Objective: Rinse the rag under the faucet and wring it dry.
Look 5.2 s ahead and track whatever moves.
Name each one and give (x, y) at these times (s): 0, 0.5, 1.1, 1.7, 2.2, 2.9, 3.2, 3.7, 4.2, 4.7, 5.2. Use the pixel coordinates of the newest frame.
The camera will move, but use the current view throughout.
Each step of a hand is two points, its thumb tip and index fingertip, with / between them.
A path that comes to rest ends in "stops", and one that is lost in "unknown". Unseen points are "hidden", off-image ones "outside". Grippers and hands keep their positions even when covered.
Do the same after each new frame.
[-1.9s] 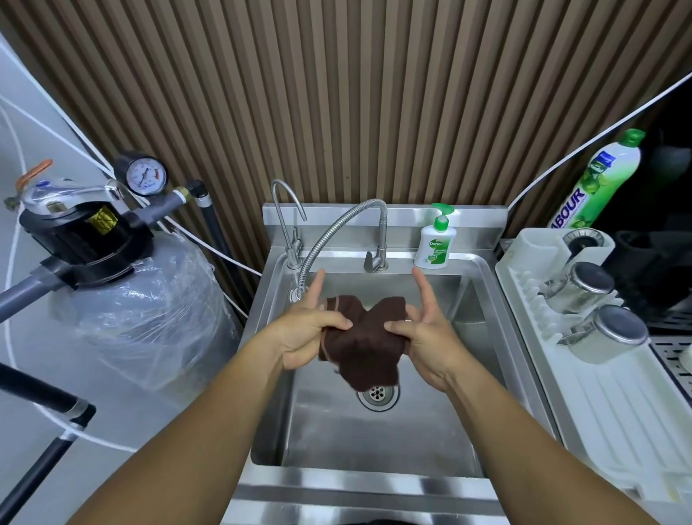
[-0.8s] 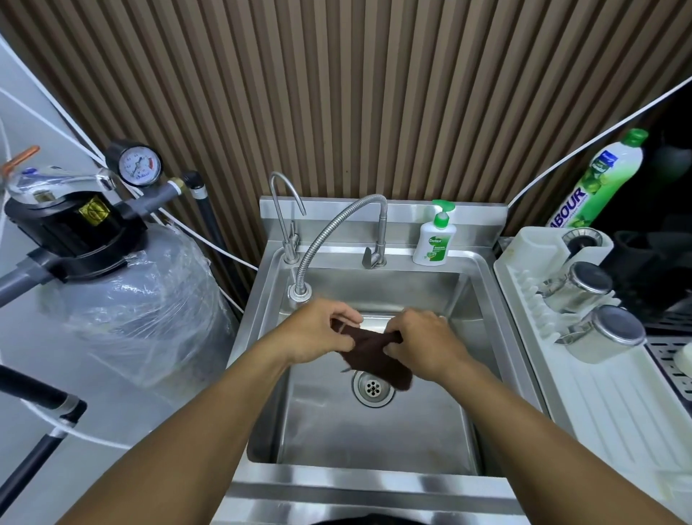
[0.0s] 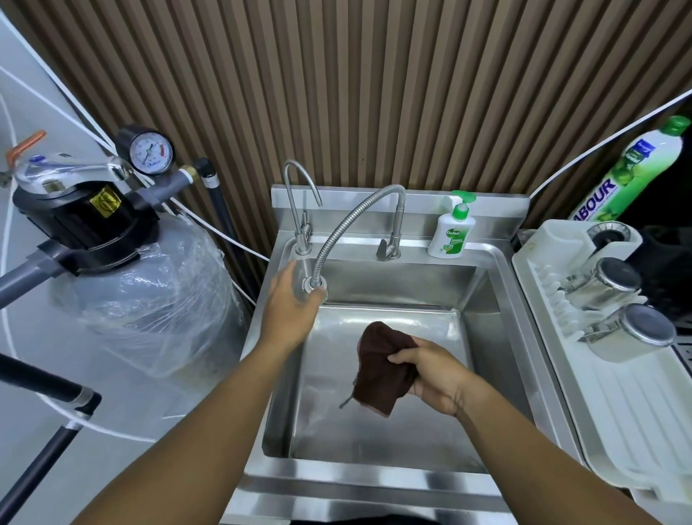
brown rag: (382, 368) (401, 383) (396, 373) (394, 376) (396, 367) (396, 377) (393, 378) (391, 365) (394, 366) (393, 374) (395, 376)
flexible steel faucet spout: (348, 219) (399, 247) (404, 250) stops
left hand: (322, 284)/(311, 269) (403, 302)/(385, 322) (404, 242)/(397, 257) (388, 312)/(401, 346) (377, 338)/(390, 343) (405, 336)/(404, 354) (398, 343)/(396, 353) (380, 330)/(394, 342) (388, 342)/(393, 344) (401, 340)/(397, 348) (401, 348)/(399, 353)
right hand: (391, 363)/(378, 345) (413, 370)/(401, 368) (416, 359)/(395, 349) (406, 354)/(383, 346) (406, 341)/(401, 343) (400, 336)/(396, 355) (388, 345)/(393, 353) (409, 336)/(395, 343) (406, 344)/(396, 344) (387, 336)/(391, 346) (389, 350)/(395, 354)

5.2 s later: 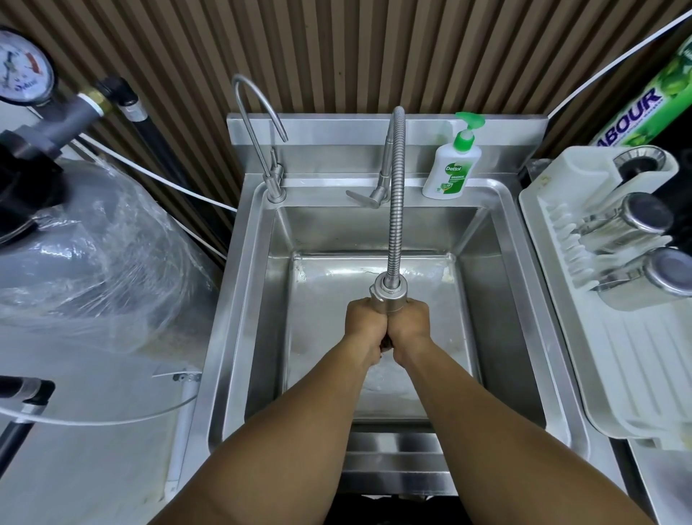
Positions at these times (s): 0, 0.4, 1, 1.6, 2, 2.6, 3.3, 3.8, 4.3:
brown rag: (386, 339) (381, 321) (385, 333) (384, 340) (384, 323) (380, 340) (385, 320) (391, 332) (390, 340)
left hand: (393, 308)/(391, 315) (331, 285)/(374, 295) (390, 292)/(400, 312) (394, 308)/(390, 311) (344, 278)/(390, 289) (385, 299)/(386, 316) (382, 333)/(384, 320) (390, 331)/(385, 325) (366, 330)/(369, 328)
right hand: (379, 310)/(386, 316) (420, 296)/(392, 298) (392, 288)/(375, 314) (377, 308)/(387, 313) (413, 287)/(380, 289) (383, 306)/(375, 307) (399, 308)/(392, 315) (384, 292)/(368, 322) (372, 354)/(369, 346)

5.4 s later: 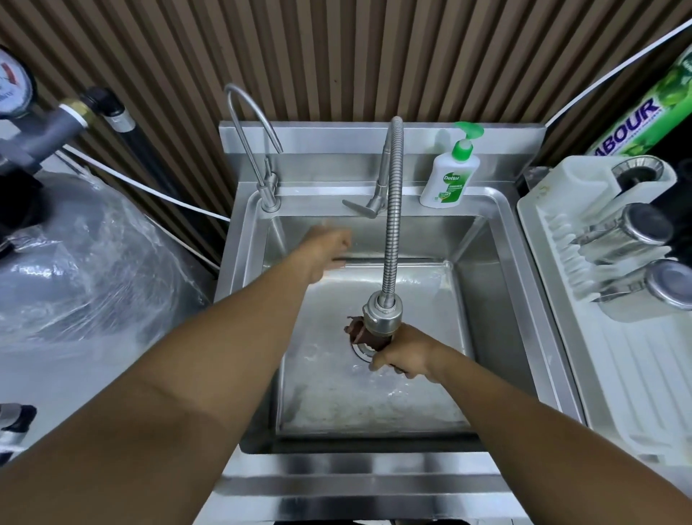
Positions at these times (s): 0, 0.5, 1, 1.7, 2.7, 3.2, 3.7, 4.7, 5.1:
brown rag: (368, 336) (366, 333) (378, 375) hidden (438, 411) (408, 382) (440, 367) (484, 305) (471, 303)
steel faucet lever handle: (359, 208) (373, 201) (379, 208) stops
left hand: (350, 244)/(347, 228) (380, 204)/(378, 210) (356, 408)/(380, 339) (380, 396)/(378, 395) (401, 390)/(410, 375) (392, 391)/(392, 390) (448, 393)/(442, 390) (431, 266)/(429, 261) (441, 276)/(430, 271)
right hand: (373, 369)/(365, 348) (372, 365)/(357, 345) (363, 411)/(373, 396) (390, 388)/(388, 368) (414, 383)/(405, 435) (421, 392)/(417, 390) (443, 398)/(432, 349) (518, 279)/(520, 242) (508, 269)/(517, 252)

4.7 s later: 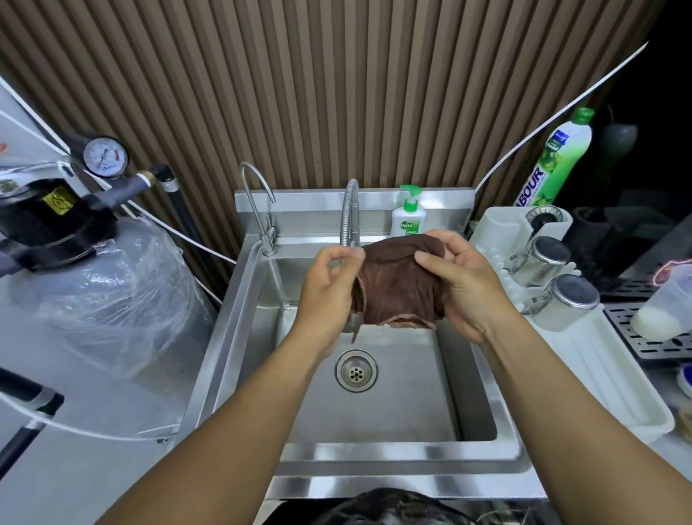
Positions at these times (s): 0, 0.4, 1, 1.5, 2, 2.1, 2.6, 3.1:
brown rag: (398, 281) (386, 277) (382, 260) (415, 287) (515, 334) (540, 346) (591, 368) (591, 370)
left hand: (360, 255)/(360, 253) (366, 260)/(358, 256) (348, 225)/(355, 221) (391, 262)/(402, 257) (489, 333)/(491, 284) (514, 344)/(512, 299) (571, 367)/(554, 324) (563, 373)/(561, 377)
right hand: (416, 261)/(416, 239) (406, 253)/(408, 241) (411, 229)/(405, 217) (440, 264)/(456, 268) (572, 325)/(556, 306) (592, 334)/(579, 316) (633, 378)/(613, 344) (622, 393)/(600, 381)

